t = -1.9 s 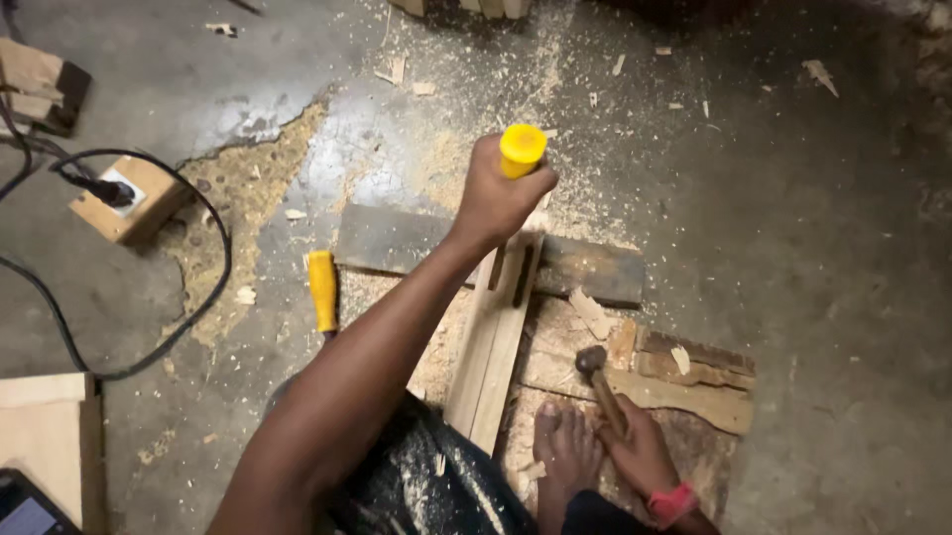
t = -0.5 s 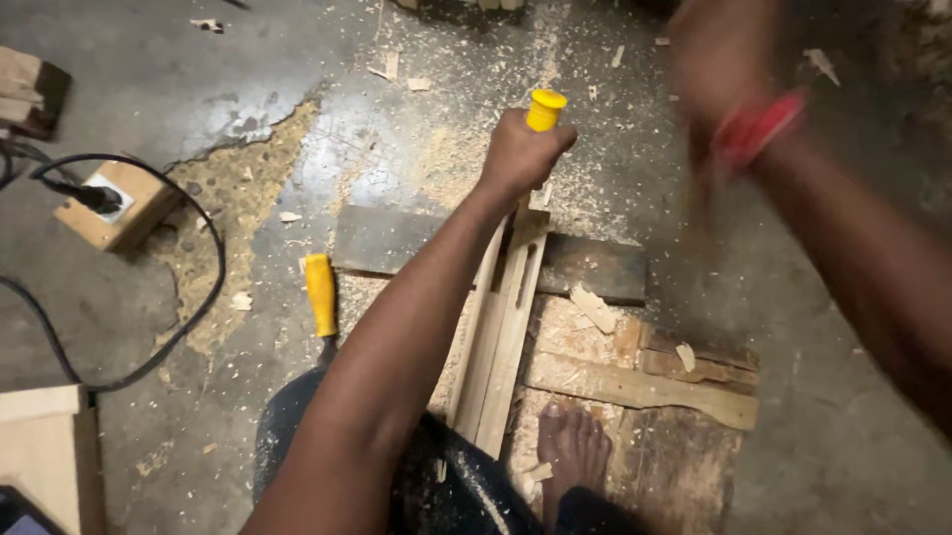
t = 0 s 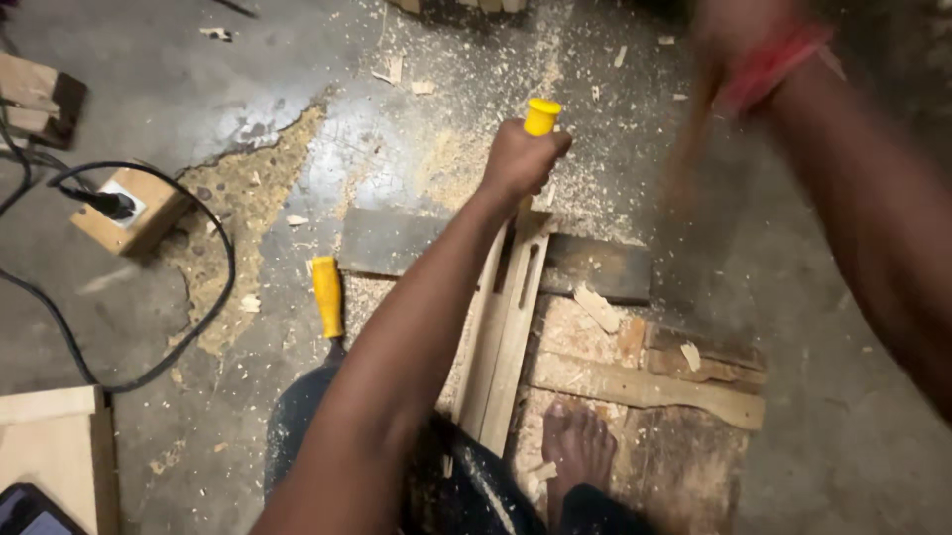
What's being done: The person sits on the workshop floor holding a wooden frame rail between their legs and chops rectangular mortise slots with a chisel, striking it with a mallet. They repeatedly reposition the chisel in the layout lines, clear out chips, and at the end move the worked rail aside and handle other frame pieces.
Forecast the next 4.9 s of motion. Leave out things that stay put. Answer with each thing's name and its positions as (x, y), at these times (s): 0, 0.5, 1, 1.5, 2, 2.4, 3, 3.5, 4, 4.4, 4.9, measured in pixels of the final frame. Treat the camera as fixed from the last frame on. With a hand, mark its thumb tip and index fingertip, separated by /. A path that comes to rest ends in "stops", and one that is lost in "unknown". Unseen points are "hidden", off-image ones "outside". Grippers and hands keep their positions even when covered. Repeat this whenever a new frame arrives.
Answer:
ball-peen hammer with wooden handle: (696, 126) (686, 104) (581, 144) (628, 149) (693, 312) (718, 289) (642, 324) (603, 382) (608, 392) stops
chisel with bright yellow handle: (535, 140) (533, 145) (527, 164) (521, 268) (483, 212) (499, 242) (517, 211) (462, 306) (519, 176) (541, 171) (562, 131)
left hand: (564, 138)/(553, 152) (559, 148)/(549, 164) (556, 162)/(547, 173) (570, 242)/(549, 247) (527, 217)/(514, 223) (534, 256)/(520, 257) (550, 216)/(541, 214) (500, 325)/(489, 315) (549, 174)/(541, 176) (564, 158)/(553, 164) (583, 159)/(569, 174)
right hand: (627, 175)/(624, 165) (607, 185)/(605, 174) (597, 186)/(582, 180) (640, 193)/(645, 190) (672, 333)/(672, 322) (694, 318)/(693, 306) (641, 348)/(640, 319) (601, 410)/(602, 398) (605, 423)/(606, 413) (603, 421)/(604, 399) (606, 427)/(605, 407)

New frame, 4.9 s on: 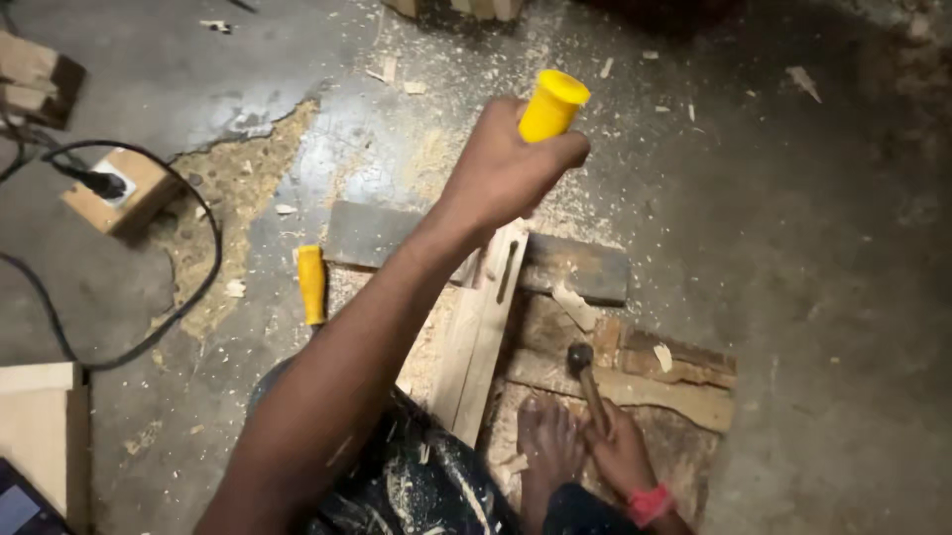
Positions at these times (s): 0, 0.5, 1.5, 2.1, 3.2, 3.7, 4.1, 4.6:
ball-peen hammer with wooden handle: (592, 398) (608, 384) (676, 173) (808, 234) (714, 200) (772, 203) (708, 222) (594, 182)
chisel with bright yellow handle: (541, 131) (525, 139) (545, 134) (536, 167) (533, 144) (529, 136) (515, 146) (503, 183)
left hand: (561, 158)/(547, 173) (549, 149)/(537, 159) (570, 167)/(552, 179) (566, 177)/(555, 174) (562, 146)/(550, 156) (554, 147)/(545, 163) (541, 157)/(535, 166) (541, 170)/(535, 179)
right hand: (583, 428)/(583, 409) (608, 408)/(604, 400) (665, 216)/(668, 209) (577, 264)/(575, 249) (706, 68)/(708, 66) (707, 100)/(709, 90) (619, 115)/(609, 104) (603, 227)/(607, 219)

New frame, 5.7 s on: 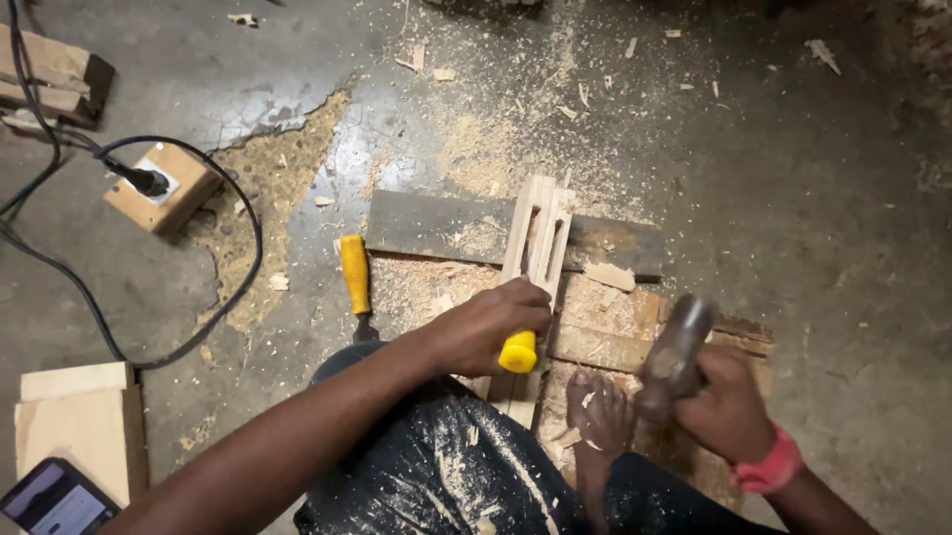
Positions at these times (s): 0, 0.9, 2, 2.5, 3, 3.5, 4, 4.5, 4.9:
ball-peen hammer with wooden handle: (677, 364) (537, 433) (579, 382) (571, 440) (640, 363) (537, 433) (619, 362) (688, 343) (814, 269)
chisel with bright yellow handle: (519, 342) (512, 337) (562, 150) (515, 343) (514, 332) (512, 324) (522, 219) (533, 147) (555, 184)
left hand: (523, 361)/(540, 335) (511, 339)/(528, 330) (587, 173)/(590, 156) (527, 355)/(541, 341) (527, 338)/(522, 326) (522, 324)/(528, 316) (559, 228)/(555, 217) (566, 156)/(556, 151) (573, 200)/(567, 192)
right hand: (639, 393)/(636, 369) (560, 399)/(554, 390) (604, 407)/(610, 398) (572, 418)/(589, 410) (554, 411)/(567, 394) (565, 401)/(566, 381) (622, 394)/(628, 386) (672, 386)/(677, 394) (728, 303)/(751, 333)

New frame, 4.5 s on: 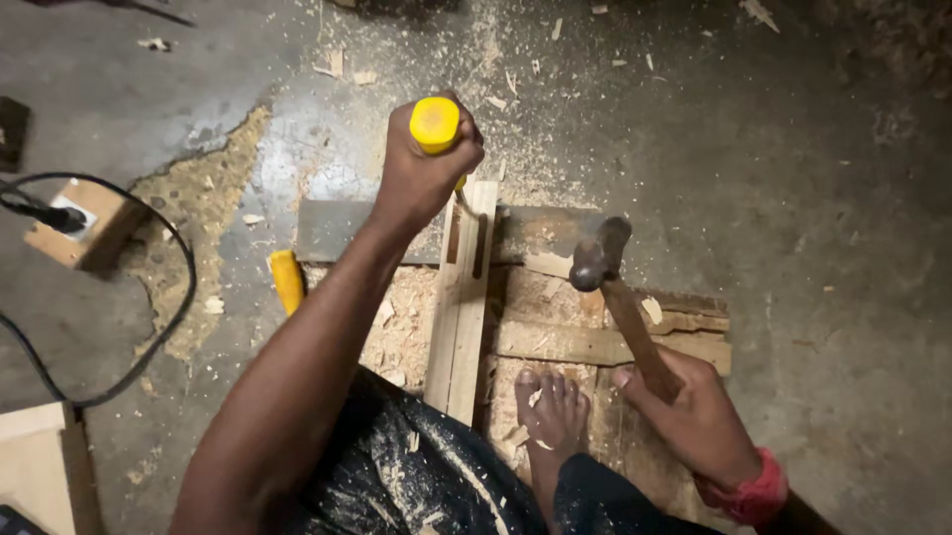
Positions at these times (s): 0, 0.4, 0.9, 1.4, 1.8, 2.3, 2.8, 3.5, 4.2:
ball-peen hammer with wooden handle: (631, 327) (721, 240) (864, 175) (601, 297) (623, 361) (656, 258) (604, 236) (608, 357) (601, 361)
chisel with bright yellow handle: (442, 143) (475, 177) (473, 154) (481, 91) (404, 135) (461, 148) (478, 181) (447, 150) (487, 162)
left hand: (477, 147)/(465, 144) (494, 193)/(486, 184) (502, 169)/(488, 162) (508, 88)/(495, 103) (444, 137)/(434, 140) (489, 156)/(474, 153) (518, 180)/(500, 160) (476, 119)/(453, 90) (513, 143)/(502, 146)
right hand: (617, 373)/(625, 380) (641, 283)/(670, 312) (714, 171)/(709, 172) (595, 343)/(602, 358) (622, 408)/(624, 412) (630, 311)/(649, 331) (612, 282)/(626, 292) (614, 399)/(619, 394) (607, 401)/(618, 407)

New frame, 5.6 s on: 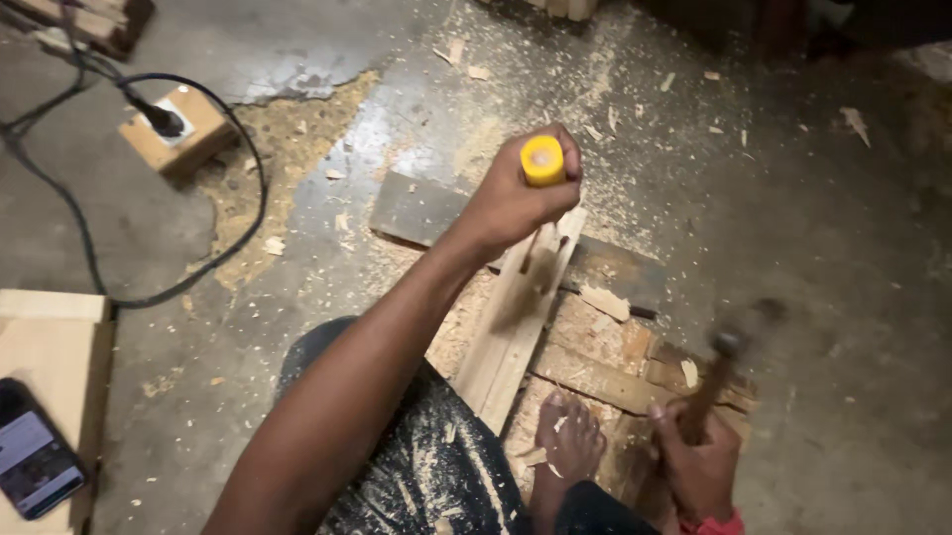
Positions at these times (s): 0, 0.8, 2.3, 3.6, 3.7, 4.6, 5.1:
ball-peen hammer with wooden handle: (711, 383) (750, 338) (681, 278) (639, 240) (790, 346) (669, 304) (704, 274)
chisel with worn orange-yellow handle: (541, 166) (569, 199) (585, 207) (571, 221) (576, 218) (563, 231) (558, 239)
left hand: (580, 199)/(572, 177) (591, 227)/(592, 215) (605, 233)/(593, 209) (594, 243)/(584, 234) (595, 245)/(588, 231) (585, 260)/(574, 252) (580, 264)/(577, 249)
right hand: (659, 412)/(664, 423) (689, 361)/(694, 368) (662, 327)/(668, 323) (655, 294)/(659, 278) (739, 279)/(742, 263) (657, 348)/(676, 356) (677, 307)/(682, 298)

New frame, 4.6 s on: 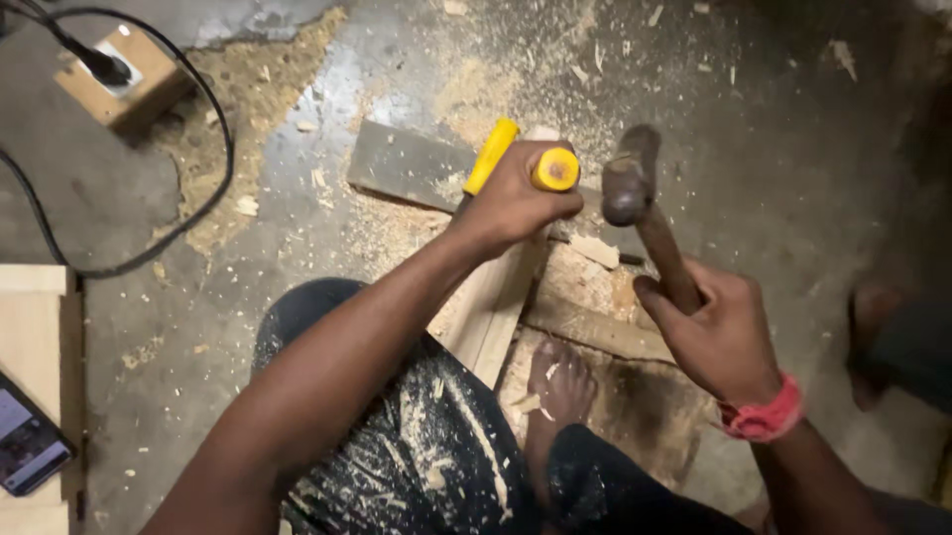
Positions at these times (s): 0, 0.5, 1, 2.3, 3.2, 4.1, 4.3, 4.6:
ball-peen hammer with wooden handle: (660, 247) (697, 212) (632, 256) (666, 182) (611, 176) (704, 236) (696, 210) (607, 168)
chisel with worn orange-yellow handle: (553, 174) (549, 183) (548, 124) (563, 144) (555, 154) (555, 142) (553, 140) (557, 163)
left hand: (575, 206)/(563, 199) (570, 211)/(567, 195) (578, 145)/(568, 146) (587, 167)/(593, 154) (563, 172)/(570, 163) (573, 170)/(560, 162) (567, 166)/(556, 160) (586, 169)/(595, 159)
right hand: (648, 291)/(667, 298) (670, 247)/(675, 238) (624, 297)/(638, 309) (652, 225)/(666, 219) (627, 218)/(638, 208) (682, 249)/(706, 187) (679, 235)/(707, 166) (598, 190)/(612, 124)

